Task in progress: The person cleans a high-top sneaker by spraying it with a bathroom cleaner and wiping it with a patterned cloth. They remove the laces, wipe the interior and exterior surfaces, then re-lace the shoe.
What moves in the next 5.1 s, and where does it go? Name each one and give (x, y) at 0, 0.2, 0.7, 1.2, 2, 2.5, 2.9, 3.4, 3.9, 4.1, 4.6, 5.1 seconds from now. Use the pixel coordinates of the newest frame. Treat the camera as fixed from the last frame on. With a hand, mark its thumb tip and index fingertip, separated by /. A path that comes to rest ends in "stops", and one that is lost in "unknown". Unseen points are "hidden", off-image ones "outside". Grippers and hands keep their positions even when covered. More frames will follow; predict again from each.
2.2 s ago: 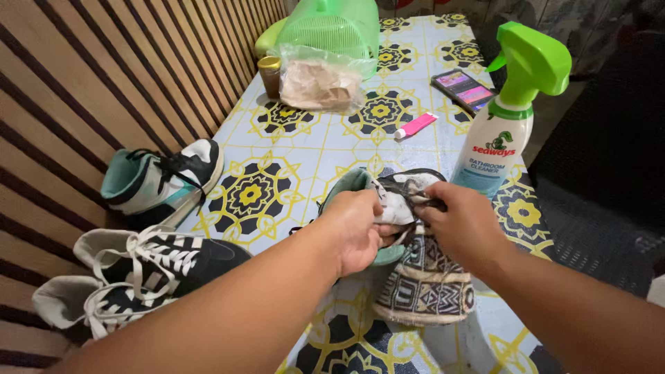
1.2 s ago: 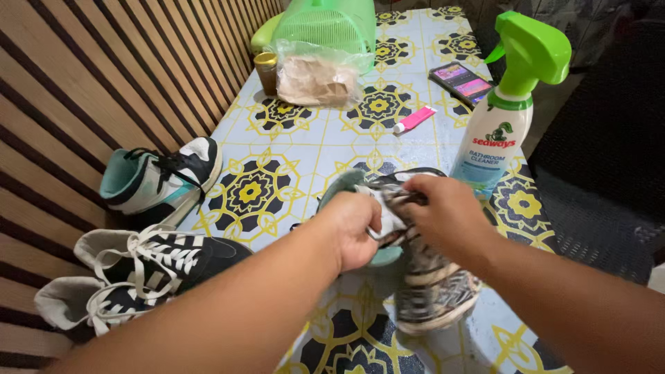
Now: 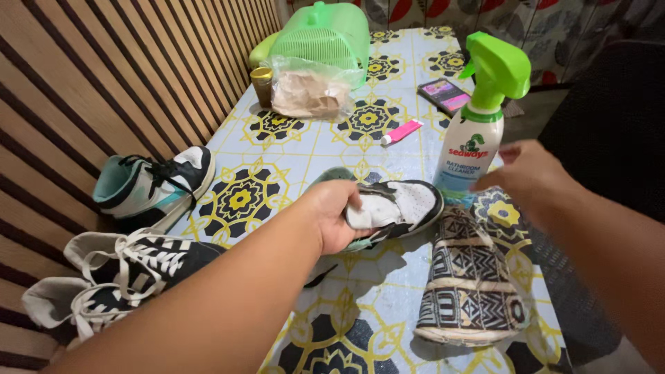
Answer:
black, white and teal high-top sneaker: (376, 212) (378, 213) (364, 206) (357, 205) (380, 204) (380, 210) (380, 205) (375, 202) (374, 201) (372, 197) (373, 200) (379, 204)
patterned cloth: (470, 283) (470, 283) (470, 283) (470, 283) (470, 283) (417, 263) (428, 254) (426, 263) (433, 262) (427, 272) (433, 259) (443, 269)
spray bottle with green trigger: (475, 133) (474, 135) (475, 171) (466, 203) (487, 129) stops
left hand: (362, 202)/(379, 191) (359, 213)/(378, 199) (345, 211)/(367, 197) (344, 206)/(368, 194) (364, 197)/(377, 197) (375, 201)/(394, 198) (375, 196)/(387, 194) (372, 192)/(387, 187) (382, 210)/(390, 203) (390, 221)/(398, 208) (390, 228)/(396, 208) (387, 230)/(400, 213)
right hand: (471, 187)/(480, 164) (454, 134)/(461, 116) (446, 179)/(438, 153) (437, 220)/(431, 206) (459, 157)/(487, 167) (403, 200)/(411, 194) (405, 199)/(404, 194) (394, 197)/(397, 195) (398, 198)/(401, 188) (396, 214)/(371, 196) (397, 197)/(393, 187) (411, 207)/(404, 199)

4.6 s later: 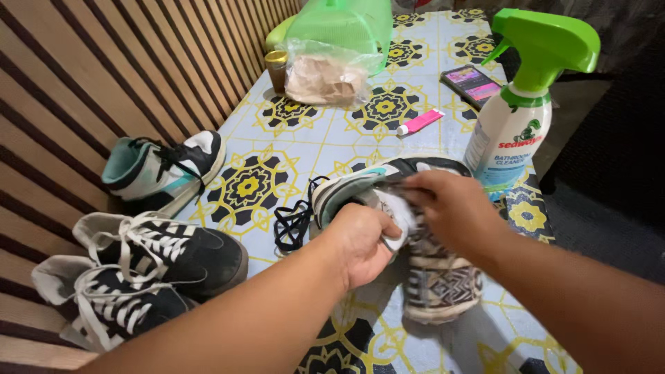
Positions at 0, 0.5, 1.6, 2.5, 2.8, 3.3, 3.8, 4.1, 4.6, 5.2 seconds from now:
patterned cloth: (442, 265) (452, 275) (428, 264) (455, 232) (424, 214) (424, 195) (441, 239) (444, 245) (437, 256) (431, 194)
left hand: (398, 226)/(406, 204) (395, 227)/(410, 210) (383, 181)/(401, 183) (380, 179)/(400, 176) (384, 181)/(401, 178) (383, 176)/(404, 169) (380, 174)/(375, 176) (371, 191)/(388, 162) (366, 194)/(382, 189) (375, 188)/(382, 182)
right hand: (407, 193)/(403, 182) (422, 204)/(416, 195) (418, 227)/(405, 207) (478, 167)/(488, 162) (421, 216)/(407, 202) (423, 228)/(402, 207) (432, 212)/(411, 192) (427, 191)/(420, 189) (425, 197)/(409, 181) (431, 212)/(403, 192)

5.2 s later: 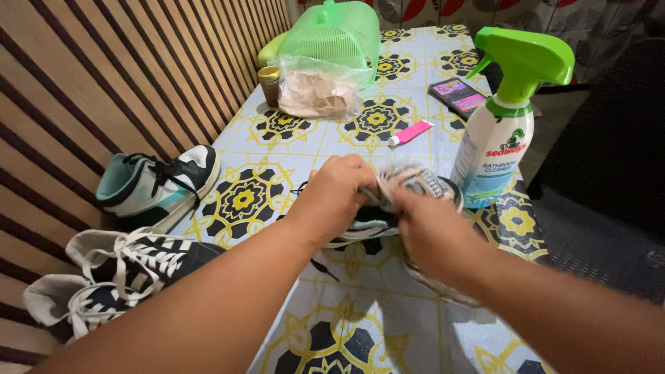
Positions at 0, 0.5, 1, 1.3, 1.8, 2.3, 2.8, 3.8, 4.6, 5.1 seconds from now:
black, white and teal high-top sneaker: (372, 215) (378, 215) (375, 216) (361, 214) (369, 216) (354, 225) (350, 228) (392, 198) (373, 174) (349, 154)
patterned cloth: (424, 203) (460, 238) (450, 268) (399, 225) (410, 214) (401, 213) (410, 208) (453, 272) (403, 240) (385, 158)
left hand: (369, 198)/(377, 192) (379, 197)/(367, 182) (369, 175)/(350, 186) (373, 154)/(348, 167) (364, 161)/(347, 179) (361, 163)/(341, 177) (362, 168)/(344, 179) (399, 196)/(383, 190) (360, 132)/(362, 137) (315, 167)/(351, 154)
right hand: (424, 220)/(397, 201) (458, 222)/(434, 193) (430, 189)/(435, 184) (381, 215)/(374, 194) (409, 218)/(388, 196) (374, 212)/(367, 201) (381, 230)/(366, 210) (427, 187)/(416, 196) (426, 189)/(409, 163) (369, 177)/(362, 148)

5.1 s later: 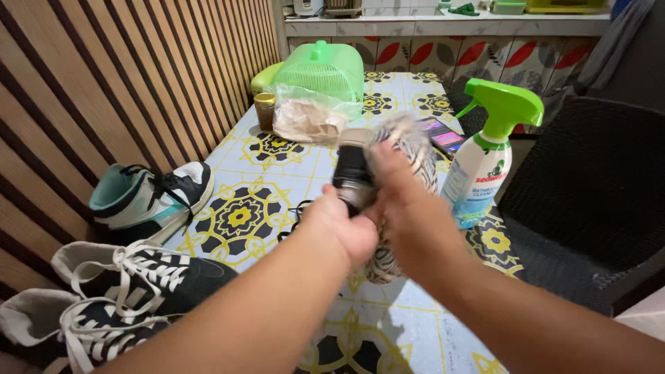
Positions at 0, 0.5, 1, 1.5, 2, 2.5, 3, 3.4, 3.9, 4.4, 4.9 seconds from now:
black, white and teal high-top sneaker: (357, 175) (356, 181) (364, 240) (359, 239) (358, 238) (356, 235) (347, 239) (361, 235) (358, 235) (367, 234) (365, 234)
patterned cloth: (403, 177) (428, 250) (487, 268) (422, 275) (422, 281) (419, 280) (410, 243) (418, 251) (398, 244) (429, 258) (444, 263)
left hand: (325, 184)/(359, 175) (316, 170)/(341, 171) (314, 249)/(310, 234) (348, 234)/(332, 222) (331, 223)/(331, 221) (356, 227)/(349, 215) (358, 223)/(350, 203) (354, 227)/(353, 210) (359, 232)/(358, 215) (356, 226)/(360, 211) (361, 230)/(339, 233)
right hand: (390, 192)/(381, 167) (458, 225)/(446, 226) (504, 233)/(493, 237) (418, 233)/(412, 223) (416, 242)/(415, 219) (416, 239)/(414, 225) (387, 247)/(370, 210) (442, 238)/(424, 221) (413, 234)/(389, 208) (447, 261)/(421, 264) (433, 219)/(440, 209)

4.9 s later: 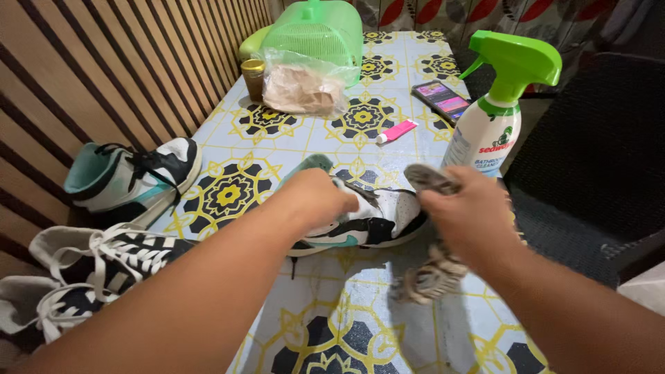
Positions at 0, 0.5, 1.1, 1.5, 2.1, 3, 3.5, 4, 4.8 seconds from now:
black, white and teal high-top sneaker: (353, 213) (336, 215) (352, 209) (360, 212) (367, 212) stops
patterned cloth: (436, 244) (382, 211) (463, 256) (459, 277) (459, 277) (466, 305) (486, 277) (572, 260) (661, 280)
black shoelace: (294, 265) (294, 265) (294, 265) (294, 265) (294, 265) (458, 240) (485, 299) (533, 288) (417, 221)
left hand: (350, 209)/(327, 212) (325, 183)/(321, 189) (321, 175)/(319, 178) (329, 161)/(337, 167) (294, 234)/(284, 209) (433, 251)/(430, 237) (450, 246)/(444, 236) (473, 256)/(462, 235) (375, 196)/(359, 194)
right hand: (427, 195)/(435, 184) (386, 232)/(356, 202) (481, 222)/(465, 203) (442, 223)/(436, 190) (437, 248)/(435, 203) (451, 228)/(435, 232) (516, 213)/(488, 226) (540, 230)/(493, 235) (599, 204)/(577, 210)

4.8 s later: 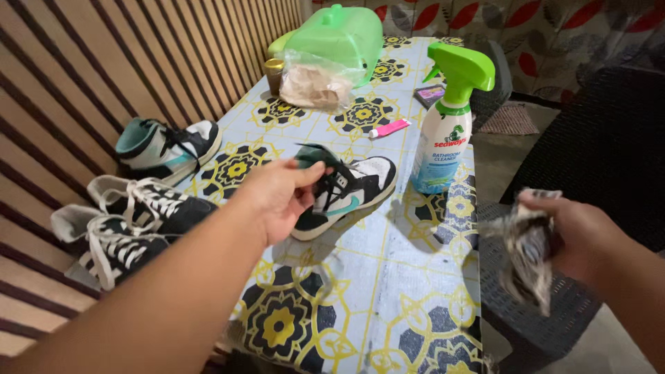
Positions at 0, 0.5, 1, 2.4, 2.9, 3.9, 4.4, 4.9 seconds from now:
black, white and teal high-top sneaker: (345, 193) (345, 193) (345, 193) (320, 194) (327, 178) (305, 163) stops
patterned cloth: (528, 249) (368, 304) (367, 273) (218, 221) stops
black shoelace: (324, 177) (404, 224) (465, 241) (380, 195) (335, 193) (365, 193) (282, 195) (280, 222)
left hand: (321, 166)/(310, 164) (392, 202)/(385, 193) (397, 259)/(351, 242) (294, 142)/(316, 153) (320, 197)/(310, 180) (278, 176)/(285, 184) (302, 141)/(310, 152) (289, 137)/(297, 147)
right hand: (513, 193)/(505, 200) (394, 238)/(384, 182) (445, 211)/(441, 229) (403, 180)/(399, 196) (379, 183)/(371, 184) (428, 170)/(428, 162) (380, 166)/(375, 152) (396, 151)/(396, 145)

